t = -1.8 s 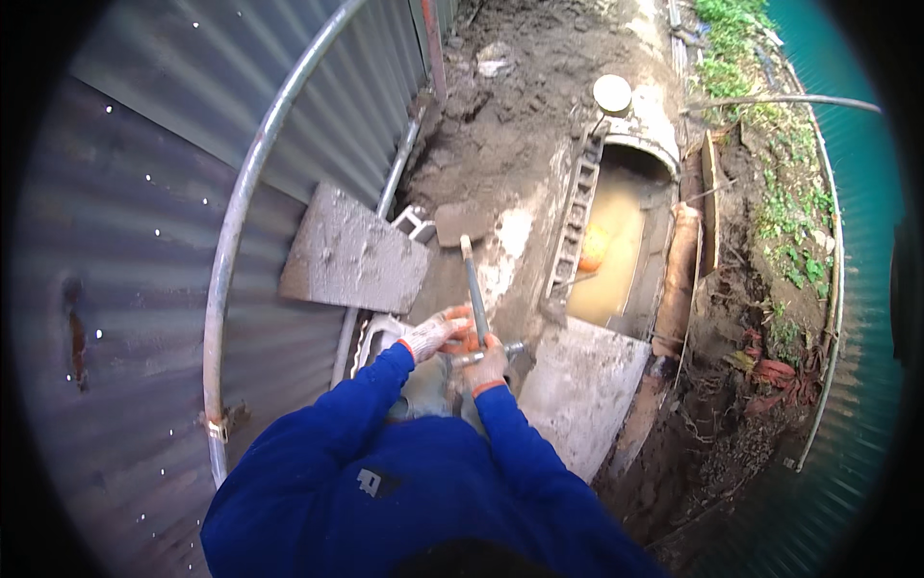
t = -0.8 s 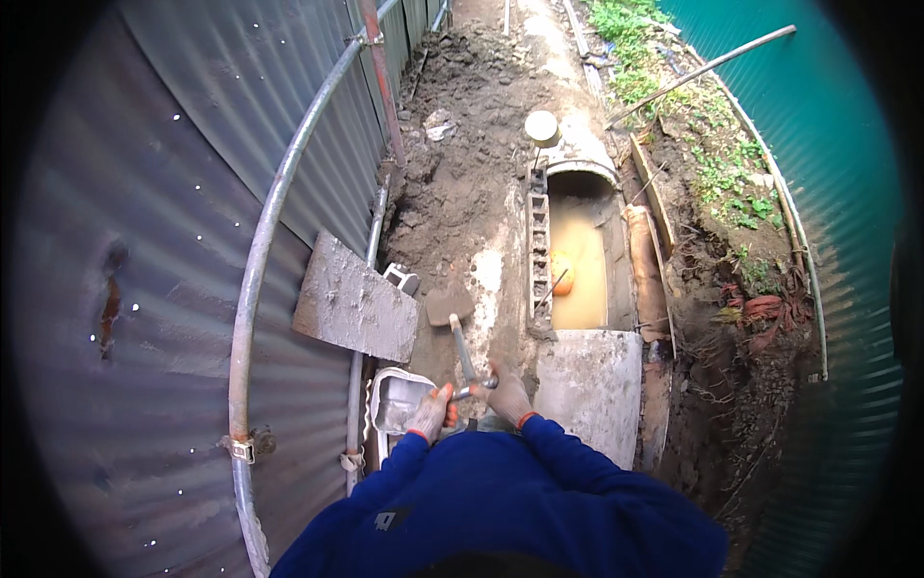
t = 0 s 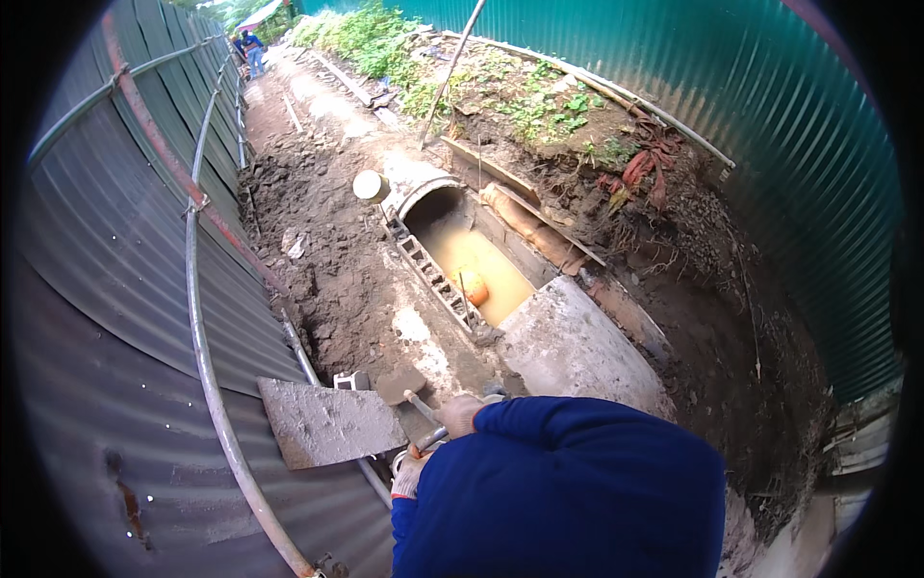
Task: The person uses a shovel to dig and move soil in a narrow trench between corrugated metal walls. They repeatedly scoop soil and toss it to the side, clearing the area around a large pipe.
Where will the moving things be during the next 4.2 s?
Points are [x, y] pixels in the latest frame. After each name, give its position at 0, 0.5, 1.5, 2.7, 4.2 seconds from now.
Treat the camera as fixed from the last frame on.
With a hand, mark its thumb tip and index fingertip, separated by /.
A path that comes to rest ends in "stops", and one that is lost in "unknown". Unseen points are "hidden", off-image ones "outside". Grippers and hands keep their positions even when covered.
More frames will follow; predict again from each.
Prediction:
metal shovel with T-handle: [417, 403] [420, 403] [390, 343] [417, 327] [395, 339]
left hand: [433, 445]/[434, 442] [433, 452]/[432, 448] [357, 380]/[349, 372] [372, 353]/[364, 349] [384, 391]/[374, 388]
right hand: [453, 439]/[444, 420] [457, 435]/[450, 422] [364, 380]/[361, 373] [382, 352]/[379, 346] [391, 384]/[385, 377]

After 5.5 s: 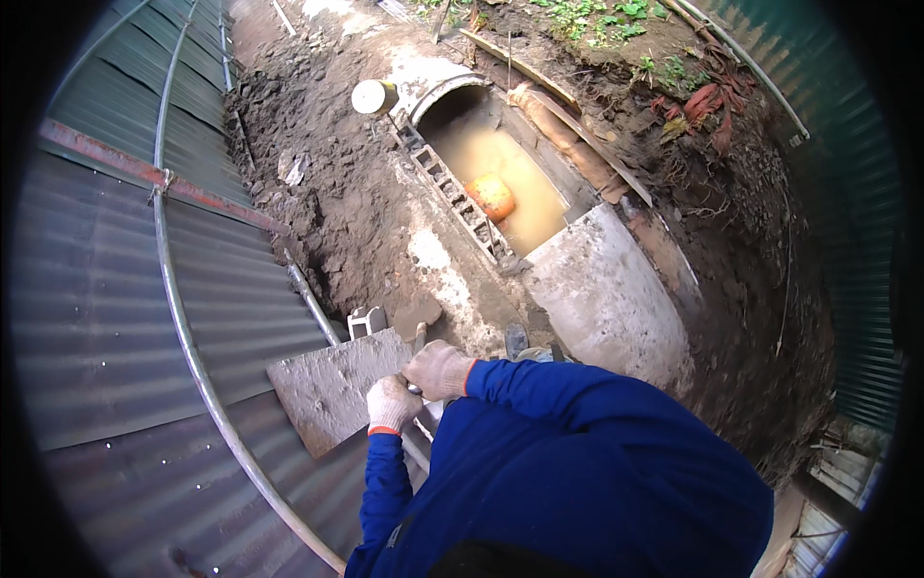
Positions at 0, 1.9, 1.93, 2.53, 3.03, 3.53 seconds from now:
metal shovel with T-handle: [419, 334] [407, 357] stops
left hand: [420, 393]/[410, 388] [432, 399]/[420, 392] [433, 399]/[422, 393] [447, 394]/[434, 390] [440, 397]/[429, 393] [436, 396]/[425, 394]
right hand: [428, 389]/[423, 378] [428, 392]/[428, 378] [429, 392]/[429, 379] [447, 391]/[441, 375] [443, 394]/[438, 380] [436, 394]/[432, 377]

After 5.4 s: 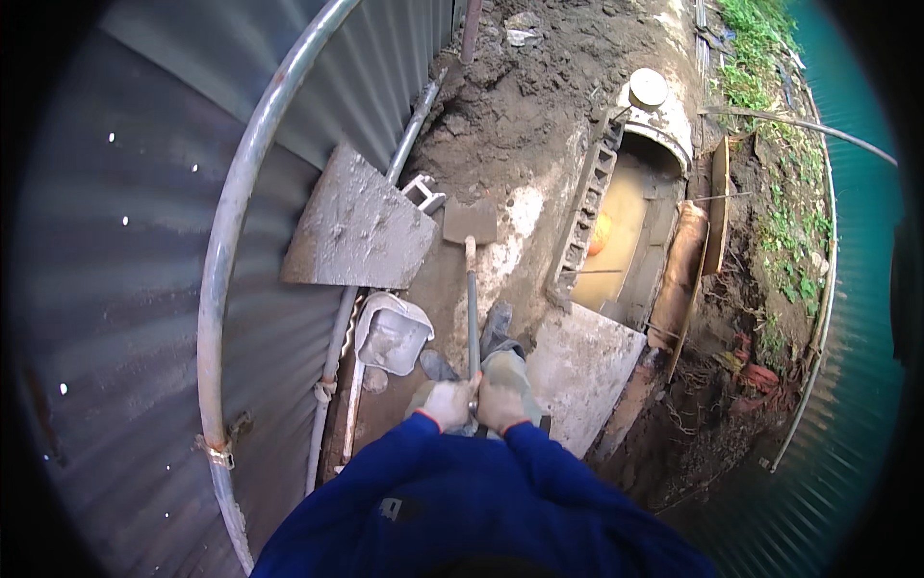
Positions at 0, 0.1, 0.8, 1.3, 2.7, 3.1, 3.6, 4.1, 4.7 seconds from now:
metal shovel with T-handle: [472, 285] [473, 275] [471, 250] [454, 272] [479, 255] [466, 304] [475, 231] [480, 234] [468, 232]
left hand: [469, 400]/[479, 373] [470, 388]/[479, 360] [465, 349]/[445, 332] [437, 344]/[440, 343] [463, 341]/[465, 340] [447, 412]/[450, 412] [454, 341]/[457, 341] [473, 315]/[474, 316] [469, 286]/[465, 285]
right hand: [480, 402]/[487, 392] [481, 388]/[489, 378] [477, 353]/[491, 336] [469, 372]/[481, 357] [501, 363]/[506, 344] [483, 433]/[491, 422] [496, 357]/[502, 352] [508, 331]/[509, 298] [488, 305]/[495, 281]

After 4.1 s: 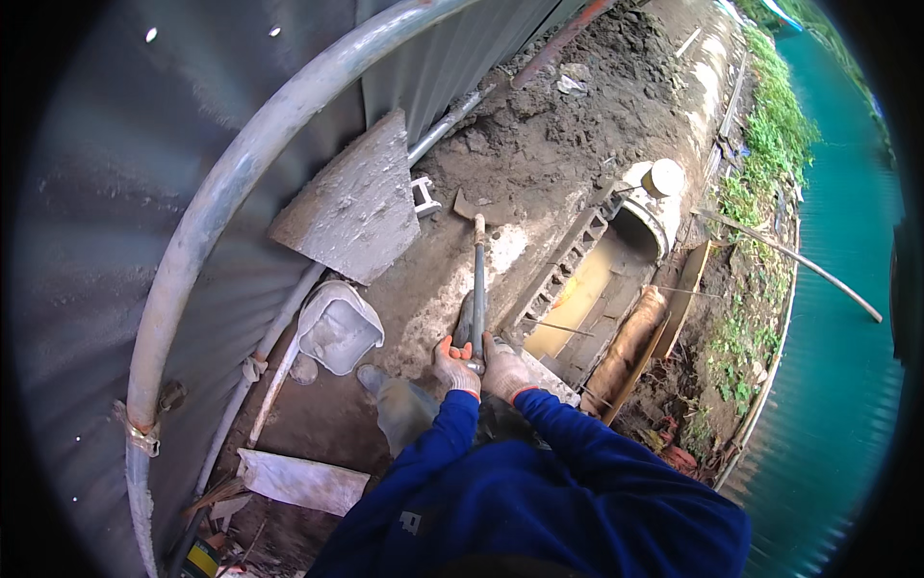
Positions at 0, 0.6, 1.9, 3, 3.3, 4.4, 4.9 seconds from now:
metal shovel with T-handle: [479, 264] [476, 260] [479, 225] [459, 258] [470, 262] [413, 426] [364, 466]
left hand: [446, 343]/[446, 345] [456, 315]/[453, 312] [457, 281]/[454, 279] [402, 379]/[403, 381] [414, 399]/[424, 404] [336, 553]/[334, 552] [285, 563]/[284, 561]
right hand: [478, 369]/[487, 337] [475, 340]/[486, 318] [464, 319]/[474, 280] [461, 218]/[466, 231] [466, 226]/[466, 230] [417, 374]/[419, 379] [380, 414]/[379, 420]

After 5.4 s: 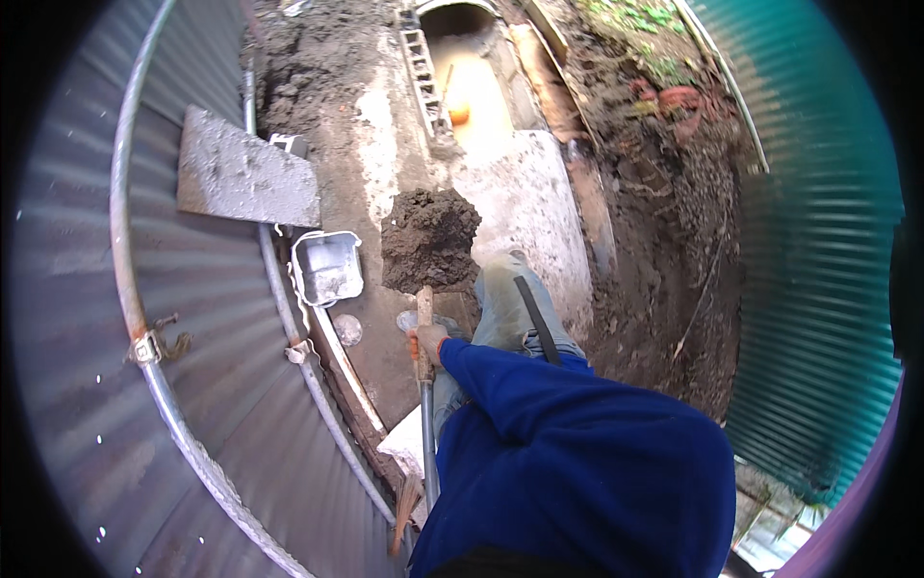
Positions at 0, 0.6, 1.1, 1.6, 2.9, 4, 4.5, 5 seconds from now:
metal shovel with T-handle: [426, 368] [500, 321] [614, 266] [633, 271] [346, 161] [358, 145] [352, 113] [352, 96]
left hand: [392, 527]/[393, 526] [360, 470]/[360, 469] [528, 315]/[533, 324] [536, 303]/[540, 309] [336, 209]/[324, 212] [386, 218]/[387, 217] [387, 185]/[385, 182] [382, 168]/[387, 167]
right hand: [408, 329]/[408, 334] [515, 273]/[512, 276] [631, 241]/[631, 247] [638, 253]/[638, 260] [342, 193]/[344, 197] [407, 208]/[398, 184] [400, 173]/[389, 156] [398, 143]/[386, 137]

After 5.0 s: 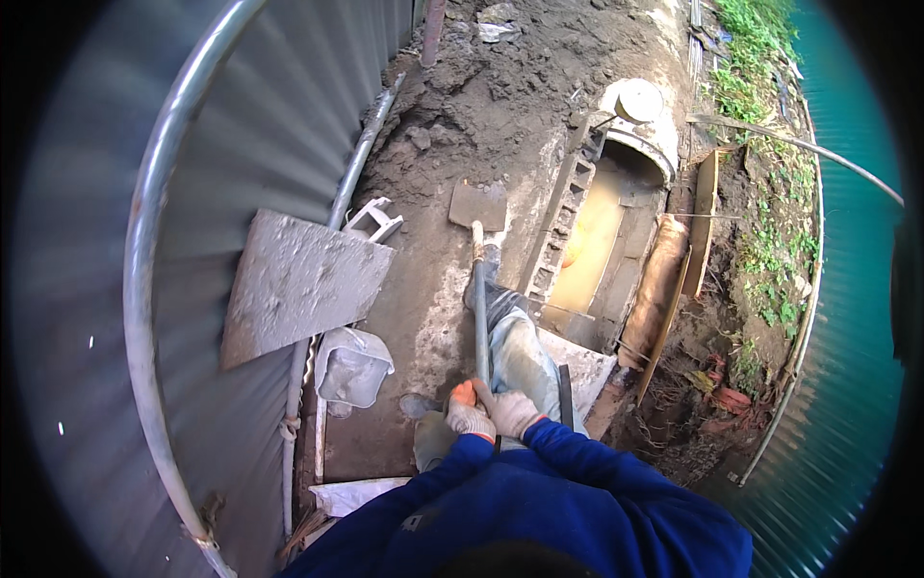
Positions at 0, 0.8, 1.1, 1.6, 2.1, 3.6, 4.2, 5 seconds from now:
metal shovel with T-handle: [479, 272] [475, 264] [480, 229] [487, 204] [481, 215] [481, 171] [486, 174] [478, 206]
left hand: [455, 388]/[461, 383] [456, 373]/[463, 368] [457, 327]/[460, 324] [455, 309]/[450, 304] [453, 278]/[451, 270] [448, 239]/[442, 235] [460, 268]/[457, 270] [414, 335]/[421, 346]
right hand: [483, 412]/[478, 380] [481, 393]/[485, 357] [483, 352]/[487, 314] [482, 330]/[484, 288] [488, 305]/[495, 276] [466, 264]/[477, 229] [479, 295]/[488, 260] [470, 183]/[471, 189]

